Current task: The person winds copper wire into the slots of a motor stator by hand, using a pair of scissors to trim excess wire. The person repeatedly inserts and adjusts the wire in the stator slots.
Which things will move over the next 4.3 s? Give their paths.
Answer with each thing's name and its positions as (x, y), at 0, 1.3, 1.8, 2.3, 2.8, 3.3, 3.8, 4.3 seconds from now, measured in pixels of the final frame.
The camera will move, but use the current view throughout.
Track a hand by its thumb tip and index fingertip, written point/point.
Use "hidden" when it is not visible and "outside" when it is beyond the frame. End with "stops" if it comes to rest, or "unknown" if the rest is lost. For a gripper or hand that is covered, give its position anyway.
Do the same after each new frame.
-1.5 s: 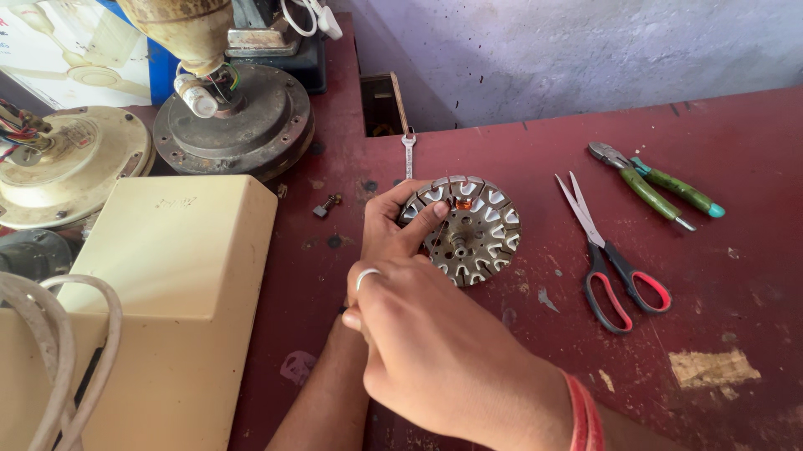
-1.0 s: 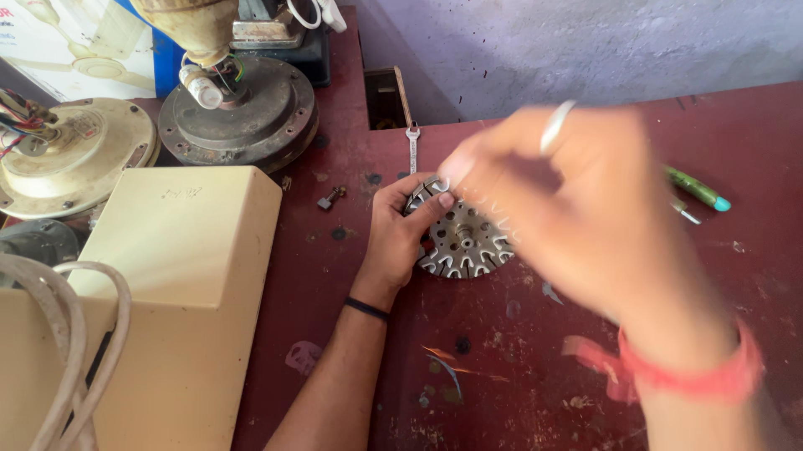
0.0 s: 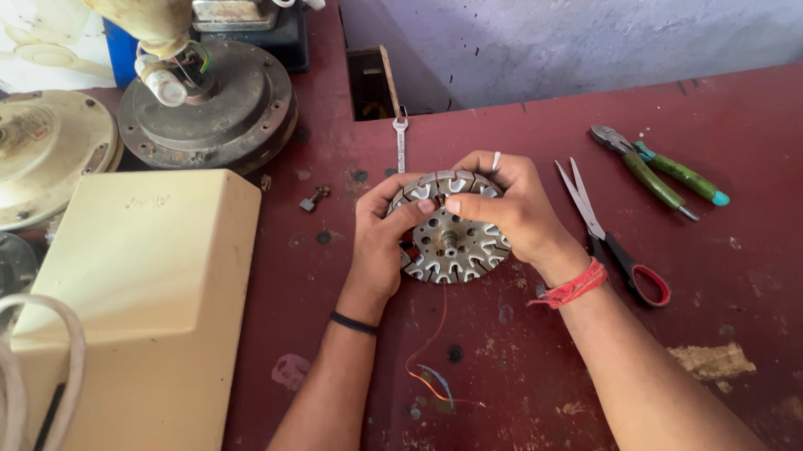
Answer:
thin copper wire strand: (429, 341) (449, 345) (442, 342) (446, 343) (415, 421) (416, 418) (418, 413) (416, 397)
left hand: (426, 206)/(436, 189) (441, 198)/(427, 198) (433, 219)/(398, 216) (429, 374)/(468, 382) outside outside outside outside

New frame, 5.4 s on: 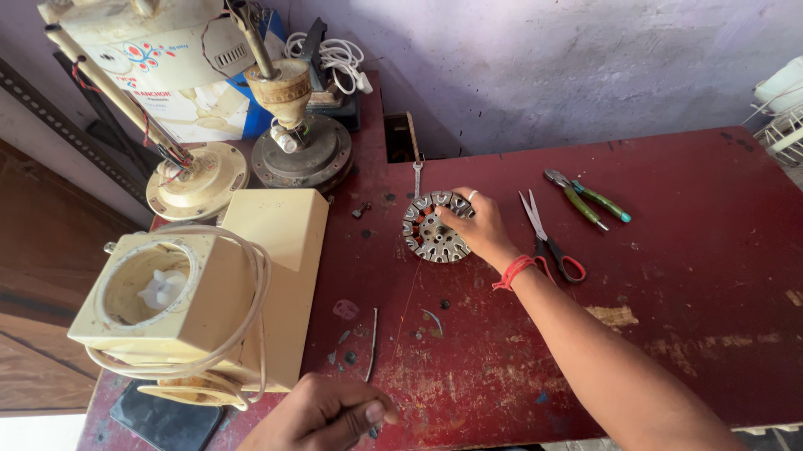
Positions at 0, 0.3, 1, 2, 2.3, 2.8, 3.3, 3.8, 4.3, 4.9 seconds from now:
thin copper wire strand: (404, 313) (402, 290) (432, 177) (425, 239) (423, 247) (417, 262) (415, 263) (416, 272) (417, 275) (415, 295)
left hand: (380, 410)/(385, 422) (385, 339)/(382, 369) (417, 199)/(431, 219) (414, 226)/(427, 246) (417, 244)/(430, 267) (412, 265)/(420, 294) (408, 272)/(421, 298) (401, 294)/(416, 287) (393, 306)/(408, 294) (390, 347)/(409, 352)
right hand: (439, 209)/(445, 196) (437, 227)/(434, 215) (458, 203)/(453, 198) (451, 207)/(457, 188) (448, 211)/(452, 195) (445, 213)/(446, 200) (447, 213)/(442, 198) (455, 209)/(455, 205) (452, 218)/(452, 215) (448, 220)/(446, 211)

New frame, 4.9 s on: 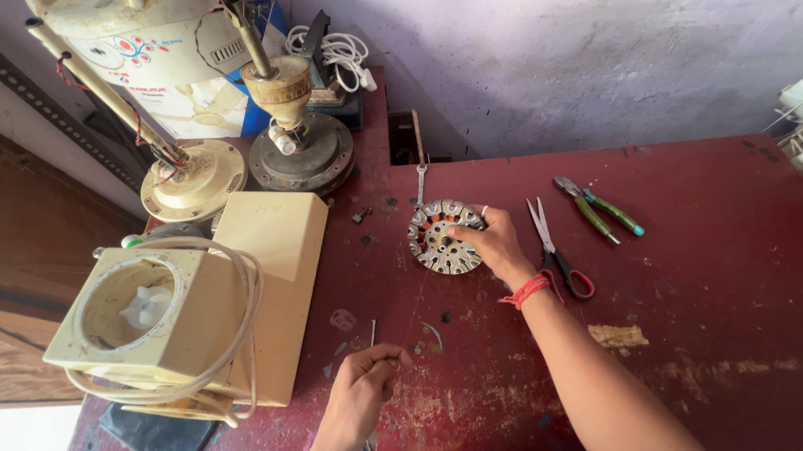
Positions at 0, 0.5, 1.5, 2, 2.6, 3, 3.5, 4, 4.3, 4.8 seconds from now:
thin copper wire strand: (415, 307) (420, 314) (427, 237) (439, 228) (441, 227) (446, 223) (449, 223) (419, 332) (419, 332) (433, 242)
left hand: (388, 361)/(408, 367) (404, 375)/(424, 378) (425, 236)/(425, 250) (433, 228)/(442, 237) (439, 230)/(445, 231) (441, 218)/(442, 233) (445, 214)/(447, 230) (444, 213)/(450, 229) (446, 217)/(453, 232) (433, 244)/(445, 239)
right hand: (451, 229)/(449, 219) (446, 230)/(451, 215) (449, 219)/(449, 213) (450, 218)/(448, 214) (450, 216)/(449, 211) (454, 217)/(451, 213) (462, 212)/(454, 212) (460, 209)/(456, 214) (459, 213)/(453, 212) (449, 218)/(448, 212)

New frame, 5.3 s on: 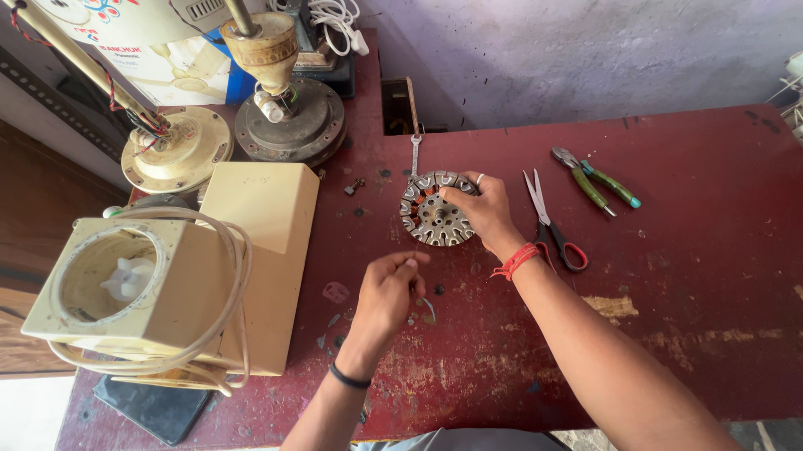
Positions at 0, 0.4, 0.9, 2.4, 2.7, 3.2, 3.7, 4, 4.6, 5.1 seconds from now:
thin copper wire strand: (415, 248) (404, 256) (402, 256) (403, 257) (406, 261) (409, 277) (411, 244) (421, 195) (445, 155) (448, 152)
left hand: (408, 261)/(427, 262) (392, 278)/(384, 271) (389, 277)/(384, 282) (391, 281)/(392, 284) (398, 286)/(398, 288) (397, 322)/(394, 327) (400, 262)/(399, 288) (414, 195)/(418, 217) (425, 188)/(432, 206) (419, 193)/(429, 211)
right hand: (444, 193)/(444, 188) (443, 192)/(444, 187) (444, 192)/(445, 188) (444, 191)/(445, 186) (443, 191)/(444, 187) (434, 209)/(432, 196) (436, 205)/(438, 195) (446, 198)/(445, 192) (445, 188)/(466, 165) (434, 190)/(448, 158)

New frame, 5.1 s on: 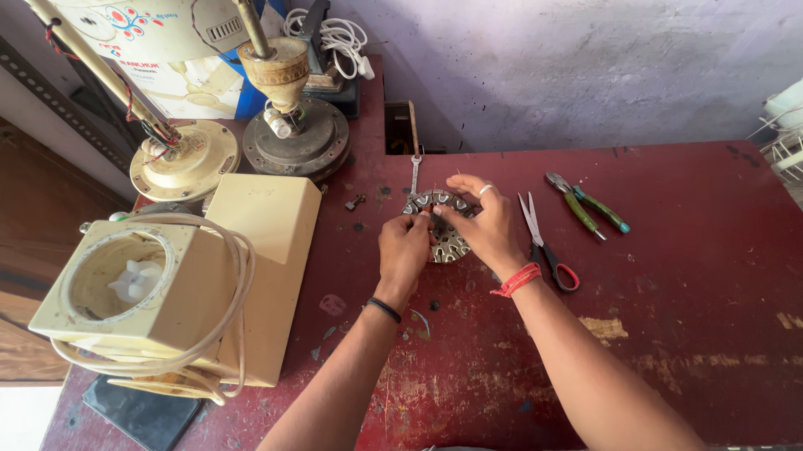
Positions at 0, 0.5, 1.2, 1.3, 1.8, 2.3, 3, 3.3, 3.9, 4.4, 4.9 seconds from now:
thin copper wire strand: (454, 173) (424, 222) (421, 237) (421, 241) (421, 256) (419, 267) (414, 276) (418, 278) (421, 283) (424, 284) (420, 231)
left hand: (425, 212)/(433, 229) (420, 225)/(428, 243) (420, 240)/(427, 260) (420, 243)/(426, 264) (418, 260)/(423, 283) (410, 282)/(423, 283) (405, 300)/(420, 300) (407, 303)/(425, 304) (416, 308)/(428, 306) (416, 309)/(428, 309) (424, 236)/(411, 228)
right hand: (439, 209)/(454, 179) (436, 216)/(442, 191) (437, 220)/(439, 201) (436, 221)/(439, 205) (435, 223)/(442, 204) (436, 220)/(441, 215) (439, 220)/(442, 212) (440, 217)/(443, 210) (442, 217)/(447, 203) stops

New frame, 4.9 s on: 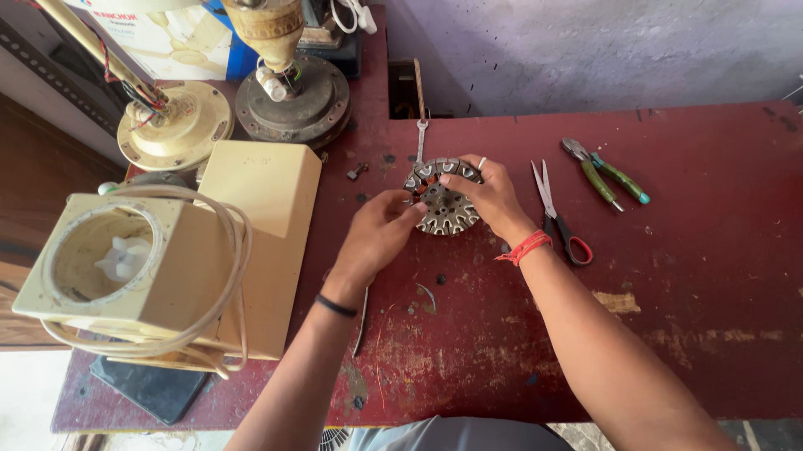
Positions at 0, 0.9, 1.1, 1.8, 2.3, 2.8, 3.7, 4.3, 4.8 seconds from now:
round slotted metal motor stator: (443, 197) (455, 190) (454, 188) (453, 184) (451, 184) (450, 185) (449, 183) (453, 184) (455, 189)
thin copper wire strand: (418, 203) (448, 188) (388, 318) (390, 306) (441, 198) (431, 222) (433, 245) (431, 218) (435, 177)
left hand: (421, 208)/(409, 199) (449, 182)/(451, 195) (441, 182)/(449, 193) (436, 190)/(447, 193) (433, 199)/(446, 202) (418, 227)/(431, 233) (434, 270)/(442, 279) (424, 232)/(429, 245) (432, 172)/(431, 181)

